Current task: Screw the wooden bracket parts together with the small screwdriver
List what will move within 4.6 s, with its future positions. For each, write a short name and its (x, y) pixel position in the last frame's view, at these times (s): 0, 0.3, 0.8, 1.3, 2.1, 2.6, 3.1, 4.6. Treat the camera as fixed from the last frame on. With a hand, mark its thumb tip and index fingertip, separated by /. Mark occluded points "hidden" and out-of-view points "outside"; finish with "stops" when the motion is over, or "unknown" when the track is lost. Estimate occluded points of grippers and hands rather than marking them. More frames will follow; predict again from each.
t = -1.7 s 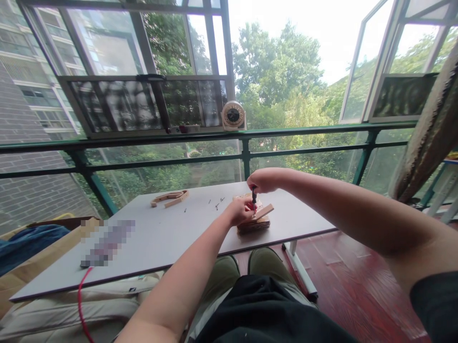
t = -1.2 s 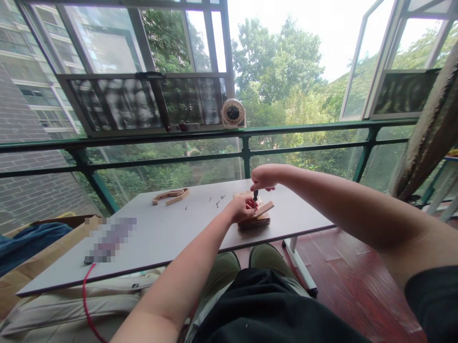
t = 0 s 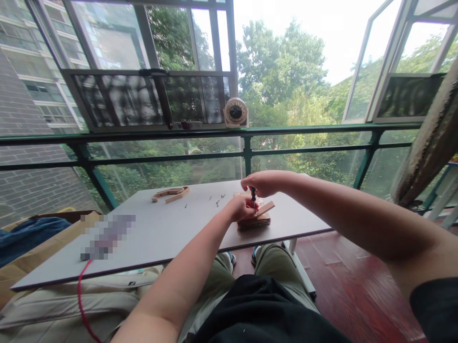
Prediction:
right hand: (260, 192)/(247, 191) (258, 193)/(253, 197) (251, 194)/(257, 194) (258, 198)/(261, 198) (254, 198)/(257, 197) (251, 198)/(266, 197) (253, 202)/(259, 196) (255, 202)/(258, 200)

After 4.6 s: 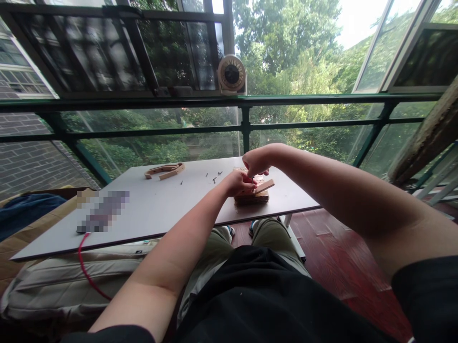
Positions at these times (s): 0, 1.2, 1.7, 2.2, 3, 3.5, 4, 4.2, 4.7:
left hand: (258, 188)/(257, 188) (256, 190)/(257, 185) (255, 191)/(261, 176) (252, 193)/(261, 178) (252, 191)/(262, 182) (254, 190)/(260, 179) (256, 190)/(254, 190) (256, 190)/(255, 191) (256, 188)/(252, 187)

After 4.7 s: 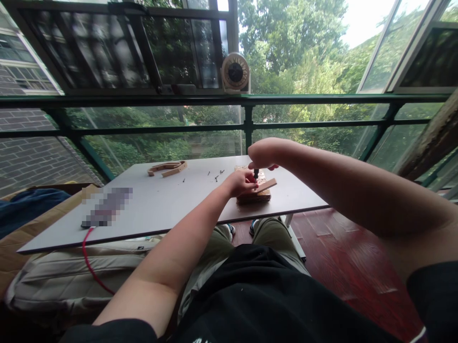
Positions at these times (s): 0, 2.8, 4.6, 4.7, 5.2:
left hand: (258, 187)/(254, 186) (259, 184)/(255, 185) (259, 185)/(257, 183) (258, 186)/(258, 183) (259, 186)/(264, 181)
right hand: (250, 169)/(265, 170) (251, 176)/(255, 175) (258, 184)/(257, 181) (258, 183)/(256, 180) (258, 177)/(261, 180)

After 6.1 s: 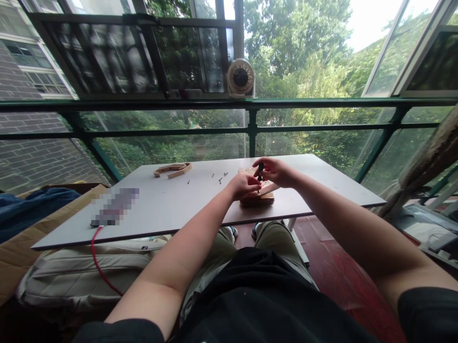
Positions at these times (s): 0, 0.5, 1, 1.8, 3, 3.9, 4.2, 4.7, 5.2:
left hand: (261, 188)/(261, 189) (261, 187)/(260, 189) (246, 191)/(245, 188) stops
right hand: (261, 175)/(254, 168) (251, 174)/(255, 173) (253, 172)/(253, 166) (257, 173)/(262, 172) (264, 169)/(262, 169) (256, 171)/(265, 173) (252, 172)/(259, 172) (251, 166)/(255, 168) (259, 170)/(257, 173)

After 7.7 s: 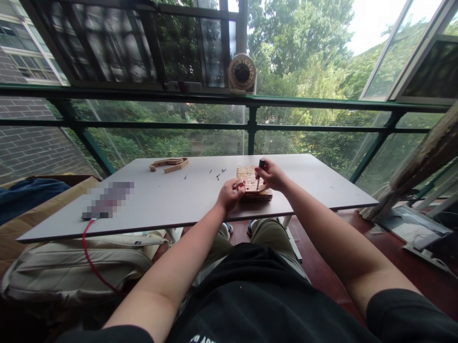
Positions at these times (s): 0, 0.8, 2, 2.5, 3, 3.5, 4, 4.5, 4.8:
small black screwdriver: (261, 168) (263, 167) (252, 152) (244, 142) stops
small metal screw: (258, 187) (257, 187) (250, 167) (245, 151) stops
left hand: (245, 188)/(245, 187) (247, 191)/(244, 185) (245, 180)/(239, 170) (241, 168)/(236, 157) (237, 166)/(237, 159) stops
right hand: (255, 168)/(258, 170) (255, 170)/(259, 170) (246, 155)/(248, 154) (241, 142)/(243, 145) (246, 148)/(245, 148) stops

